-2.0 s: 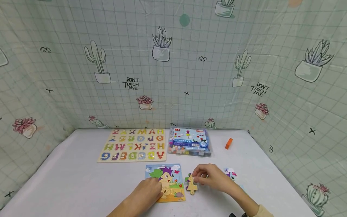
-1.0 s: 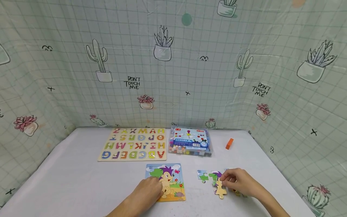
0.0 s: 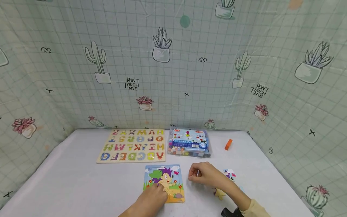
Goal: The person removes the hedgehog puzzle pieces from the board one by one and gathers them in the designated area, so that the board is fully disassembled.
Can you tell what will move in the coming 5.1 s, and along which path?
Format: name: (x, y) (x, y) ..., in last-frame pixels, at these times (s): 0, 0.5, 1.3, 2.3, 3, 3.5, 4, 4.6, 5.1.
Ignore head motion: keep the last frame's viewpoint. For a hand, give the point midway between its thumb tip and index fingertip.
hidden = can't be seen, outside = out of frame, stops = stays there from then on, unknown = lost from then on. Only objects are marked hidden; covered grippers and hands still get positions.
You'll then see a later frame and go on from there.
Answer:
puzzle piece with purple spikes and red flower: hidden (151, 183) (151, 183) (151, 183) (152, 180) (175, 178) (198, 189) (203, 192) (204, 194)
right hand: (191, 177) (159, 173) (156, 178) (156, 177) (158, 174) (177, 170) (198, 181) (204, 186) (198, 186)

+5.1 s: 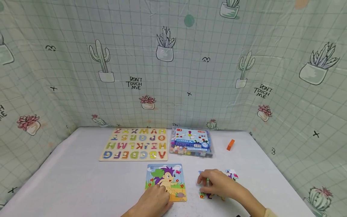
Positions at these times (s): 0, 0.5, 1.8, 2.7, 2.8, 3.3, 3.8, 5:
corner puzzle piece with grey rocks: (179, 194) (179, 194) (177, 194) (178, 191) (179, 191) (195, 191) (232, 203) (247, 208)
right hand: (200, 185) (188, 189) (178, 188) (178, 184) (179, 183) (196, 182) (233, 193) (247, 199)

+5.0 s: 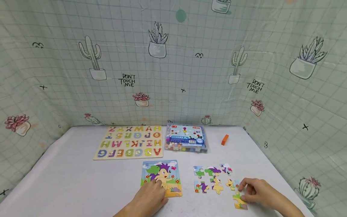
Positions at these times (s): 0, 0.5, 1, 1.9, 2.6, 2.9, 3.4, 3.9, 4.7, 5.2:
hedgehog belly and feet puzzle piece: (167, 191) (167, 191) (167, 191) (167, 191) (160, 189) (160, 189) (161, 187) (171, 187) (210, 193) (224, 202)
left hand: (166, 196) (164, 198) (164, 196) (157, 199) stops
right hand: (240, 192) (227, 185) (195, 180) (166, 186) (164, 186) (164, 186) (165, 182) (174, 183) (210, 187) (225, 194)

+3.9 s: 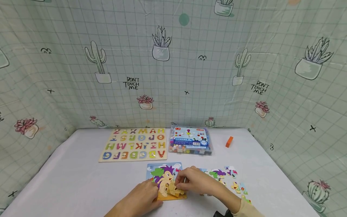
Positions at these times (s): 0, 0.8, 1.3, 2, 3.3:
hedgehog belly and feet puzzle piece: (176, 190) (215, 196) (230, 205) (225, 202) (225, 197)
left hand: (160, 201) (161, 201) (160, 200) (160, 201) (151, 205)
right hand: (178, 185) (215, 190) (230, 197) (227, 194) (160, 188)

